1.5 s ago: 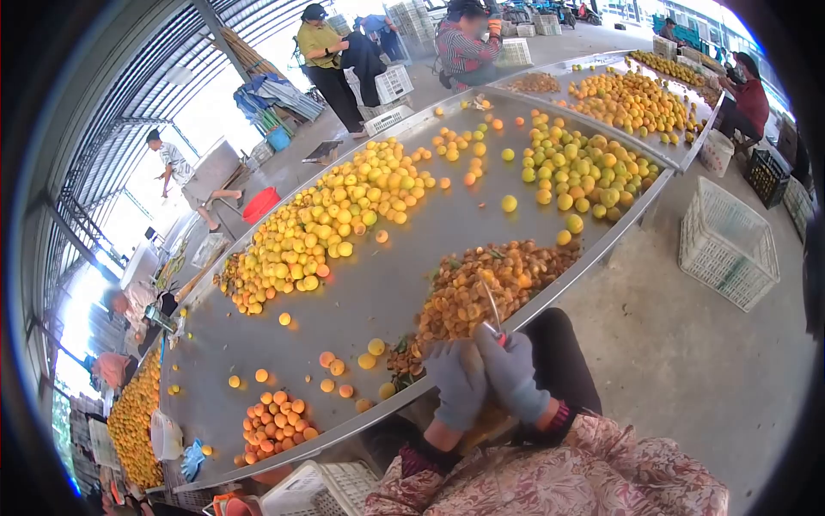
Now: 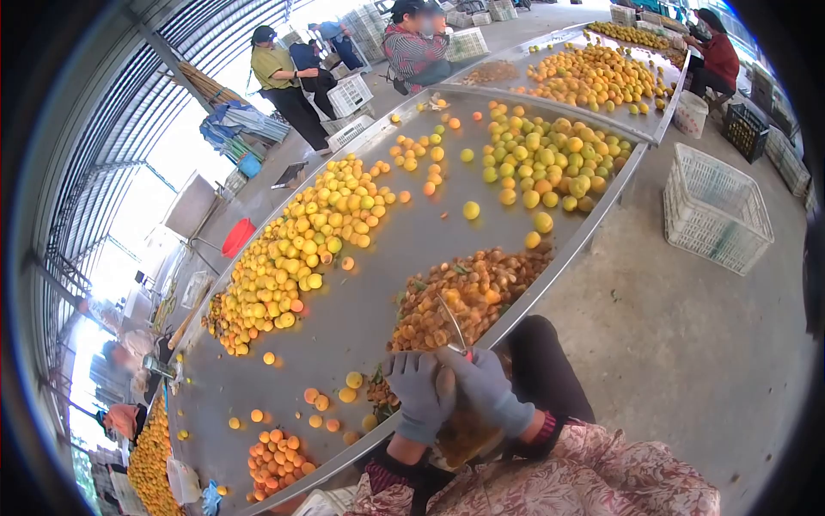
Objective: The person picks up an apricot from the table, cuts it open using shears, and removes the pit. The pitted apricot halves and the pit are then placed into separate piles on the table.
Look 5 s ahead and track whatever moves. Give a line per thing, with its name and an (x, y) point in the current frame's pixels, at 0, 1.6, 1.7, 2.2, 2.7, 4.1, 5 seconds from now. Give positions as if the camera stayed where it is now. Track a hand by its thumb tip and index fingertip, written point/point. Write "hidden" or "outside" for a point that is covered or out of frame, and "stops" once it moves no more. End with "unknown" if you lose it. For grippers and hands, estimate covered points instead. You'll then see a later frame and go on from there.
red-handled curved knife: (467, 352) (480, 311) (492, 289) (480, 340) (480, 363) (500, 351) (526, 329)
apricot half: hidden (457, 349) (451, 347) (421, 369) hidden hidden hidden
apricot half: hidden hidden (475, 314) (465, 349) (459, 361) (418, 380) (459, 389)
left hand: (446, 368)/(432, 363) (445, 338)/(471, 340) (447, 326)/(464, 354) (399, 364)/(431, 357) (463, 422)/(464, 408) (425, 389)/(425, 355) (465, 405)/(465, 363)
right hand: (443, 350)/(443, 371) (457, 322)/(462, 328) (476, 288)/(466, 311) (473, 324)/(459, 353) (476, 341)/(452, 355) (477, 354)/(456, 346) (500, 326)/(478, 310)

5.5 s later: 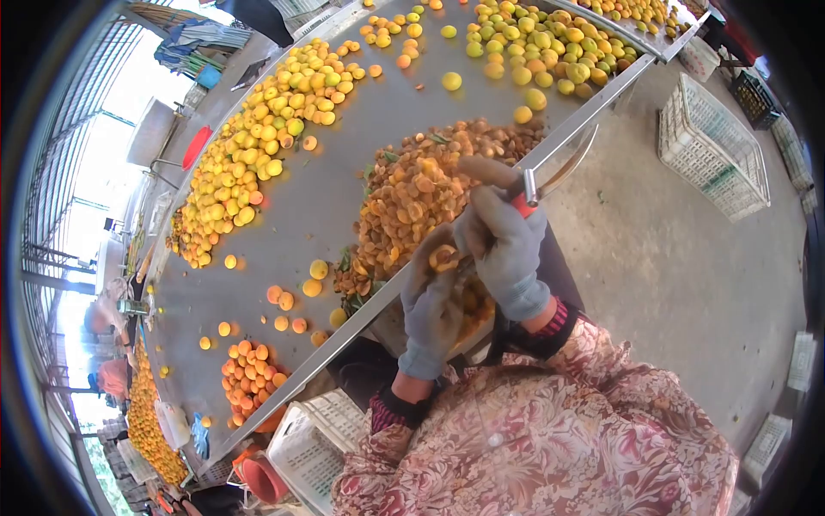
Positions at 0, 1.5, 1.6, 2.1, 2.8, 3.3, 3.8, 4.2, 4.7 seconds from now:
red-handled curved knife: (525, 201) (481, 145) (487, 140) (498, 165) (479, 174) (468, 177) (417, 286) (427, 337) (534, 202)
apricot half: (443, 258) (412, 216) (403, 217) (380, 222) hidden hidden hidden hidden hidden
whole yellow apricot: (312, 288) (312, 288) (312, 288) (312, 288) (312, 288) (310, 283) (320, 293) (339, 294) (431, 298)
left hand: (449, 268)/(441, 230) (399, 205)/(417, 195) (390, 203)/(414, 193) (381, 230)/(388, 203) (305, 298)/(302, 285) (320, 293)/(303, 262) (304, 307)/(330, 264) (317, 303)/(346, 271) (399, 295)/(437, 282)
right hand: (478, 195)/(465, 168) (457, 128)/(449, 118) (460, 124)/(451, 116) (473, 162)/(459, 159) (456, 177)/(442, 177) (443, 188)/(431, 186) (399, 299)/(394, 300) (405, 344)/(411, 354) (522, 186)/(462, 190)

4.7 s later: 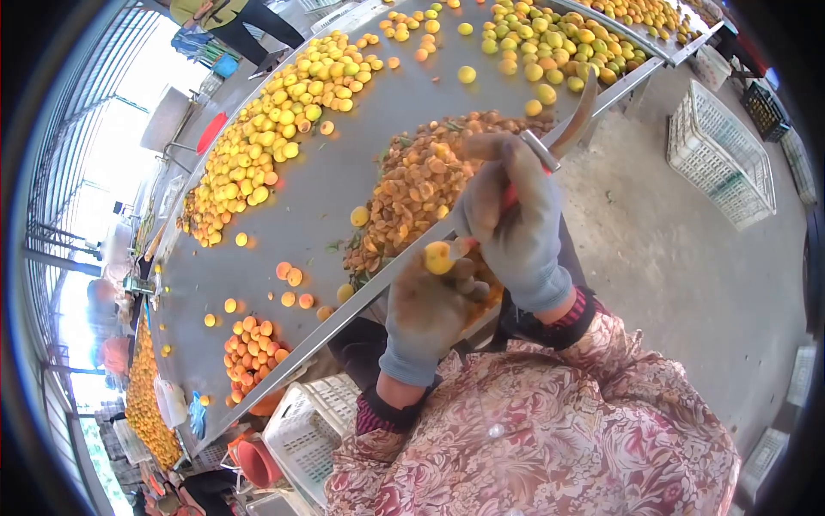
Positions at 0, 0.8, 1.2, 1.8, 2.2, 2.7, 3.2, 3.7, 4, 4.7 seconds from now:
red-handled curved knife: (535, 161) (526, 182) (498, 172) (464, 218) (472, 203) (539, 196) outside (481, 213) (466, 249) (440, 246)
whole yellow apricot: (438, 258) (455, 255) (435, 245) (427, 243) (399, 225) (334, 258) (131, 117) (357, 153) (368, 193) (381, 213)
left hand: (408, 256)/(445, 244) (436, 251)/(466, 245) (416, 244)/(443, 229) (411, 243)/(432, 225) (390, 228)/(400, 215) (313, 264)/(324, 258) (125, 134)/(130, 119) (326, 169)/(345, 121) (338, 208)/(359, 157) (369, 215)/(370, 191)
right hand: (524, 146)/(471, 151) (501, 167)/(462, 175) (503, 140)/(479, 150) (436, 234)/(435, 229) (452, 219)/(451, 214) (528, 204)/(517, 206) outside (464, 224)/(467, 236) (458, 264)/(440, 250) (437, 259)/(441, 253)

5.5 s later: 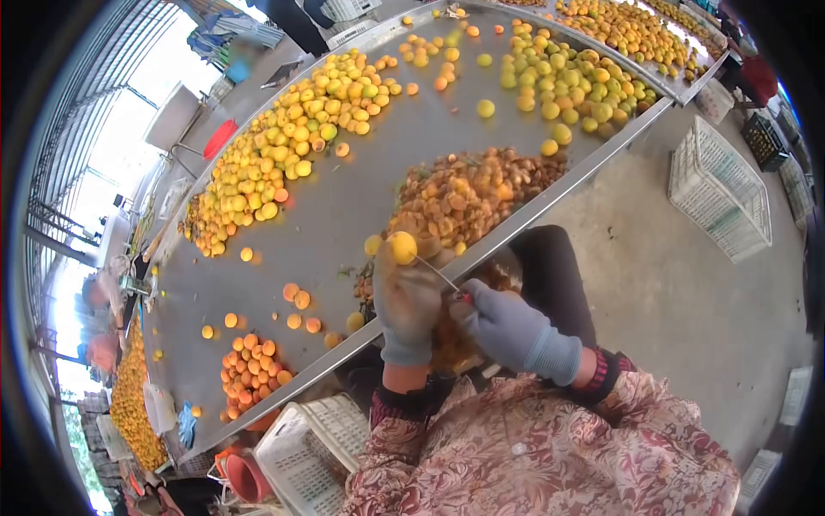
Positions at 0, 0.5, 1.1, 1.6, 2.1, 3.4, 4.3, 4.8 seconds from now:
red-handled curved knife: (462, 295) (462, 285) (466, 287) (479, 280) (485, 277) (478, 286) (505, 256) (520, 251)
whole yellow apricot: (401, 248) (420, 244) (425, 246) (440, 240) (453, 236) (443, 248) hidden hidden
left hand: (378, 254)/(409, 233) (398, 247)/(434, 234) (406, 248)/(431, 238) (424, 242)/(448, 235) (443, 242)/(466, 235) (415, 240)/(459, 245) (508, 276)/(488, 267) (517, 270)/(494, 259)
right hand: (456, 309)/(463, 302) (463, 304)/(471, 286) (461, 306)/(468, 293) (478, 296)/(485, 286) (480, 289)/(490, 280) (476, 298)/(481, 290) (483, 256)/(477, 263) (500, 245)/(497, 262)

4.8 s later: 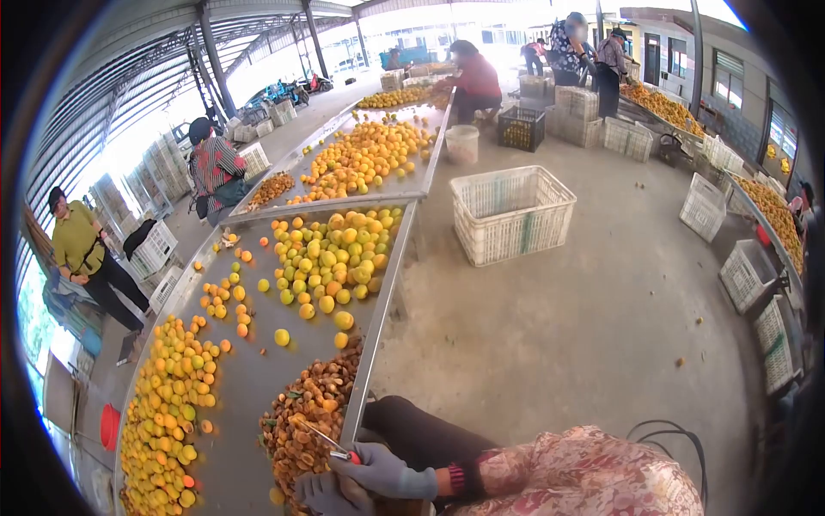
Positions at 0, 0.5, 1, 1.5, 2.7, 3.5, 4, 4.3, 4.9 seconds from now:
red-handled curved knife: (349, 457) (344, 446) (344, 453) (344, 460) (328, 467) (332, 483) (336, 477) (338, 474) (339, 482)
whole yellow apricot: hidden hidden (337, 482) (341, 486) (331, 496) (329, 506) (328, 499) hidden hidden
left hand: (352, 474)/(335, 475) (344, 466)/(335, 469) (354, 481)/(320, 469) (356, 480)/(327, 473) (313, 500)/(315, 498) (342, 512)/(309, 498) (337, 503)/(320, 492) (335, 496)/(328, 487) (351, 504)/(323, 504)
right hand: (332, 465)/(342, 473) (327, 455)/(342, 461) (332, 452)/(337, 475) (339, 469)/(338, 477) (311, 473)/(318, 488) (319, 492)/(322, 497) (326, 488)/(326, 488) (326, 485)/(323, 481) (324, 491)/(329, 500)

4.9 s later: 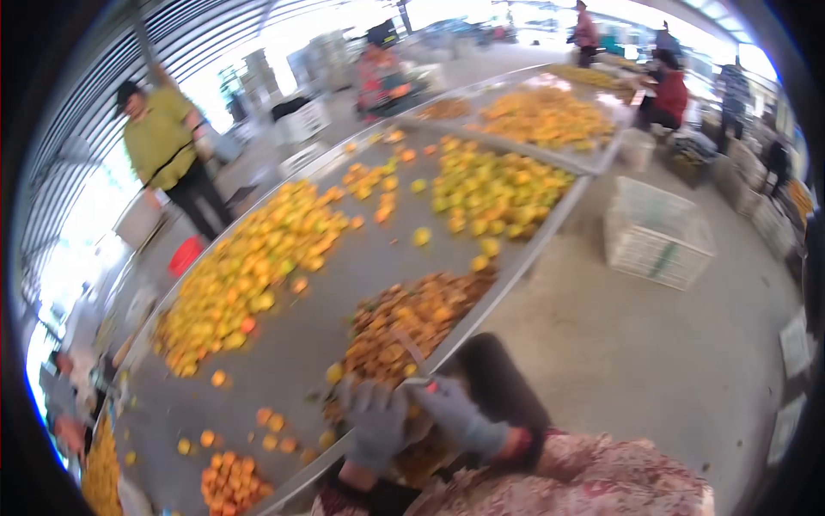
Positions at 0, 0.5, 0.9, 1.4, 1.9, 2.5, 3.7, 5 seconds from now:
red-handled curved knife: (429, 383) (427, 369) (399, 364) (397, 389) (408, 431) (418, 440) (417, 438) (415, 412)
whole yellow apricot: hidden hidden (391, 391) (358, 416) (348, 421) (354, 426) (360, 419) (381, 433)
left hand: (428, 409)/(400, 397) (409, 387)/(388, 372) (398, 394)/(373, 367) (361, 419)/(349, 394) (353, 434)/(340, 398) (357, 440)/(351, 405) (347, 430)/(360, 401) (377, 429)/(389, 417)
right hand: (409, 385)/(406, 396) (403, 370)/(405, 375) (391, 370)/(382, 376) (387, 396)/(384, 404) (396, 439)/(401, 443) (410, 453)/(414, 439) (413, 453)/(424, 442) (400, 426)/(391, 419)

